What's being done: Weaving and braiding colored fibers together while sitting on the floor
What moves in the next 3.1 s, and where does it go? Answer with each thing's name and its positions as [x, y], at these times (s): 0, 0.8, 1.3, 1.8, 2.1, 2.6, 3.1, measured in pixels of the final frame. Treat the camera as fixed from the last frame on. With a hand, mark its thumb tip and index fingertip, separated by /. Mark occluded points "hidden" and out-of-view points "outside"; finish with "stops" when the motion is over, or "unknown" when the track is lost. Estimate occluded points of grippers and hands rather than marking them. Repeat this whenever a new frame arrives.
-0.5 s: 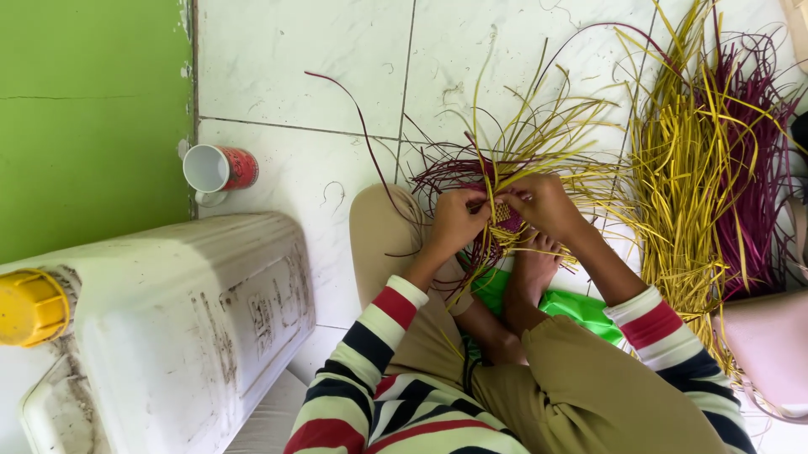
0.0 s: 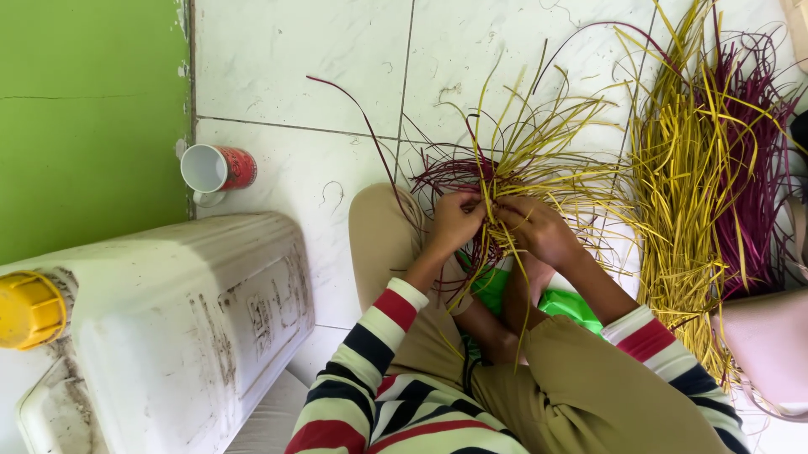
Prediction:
left hand: [486, 202]/[489, 204] [488, 195]/[486, 207] [488, 199]/[487, 210] [499, 198]/[492, 201] [499, 194]/[495, 201] [470, 213]/[472, 208] [469, 215]/[471, 205]
right hand: [504, 219]/[495, 211] [498, 197]/[495, 189] [506, 214]/[498, 211] [522, 265]/[495, 278] [510, 203]/[505, 196] [504, 201]/[498, 195] [504, 201]/[495, 197]

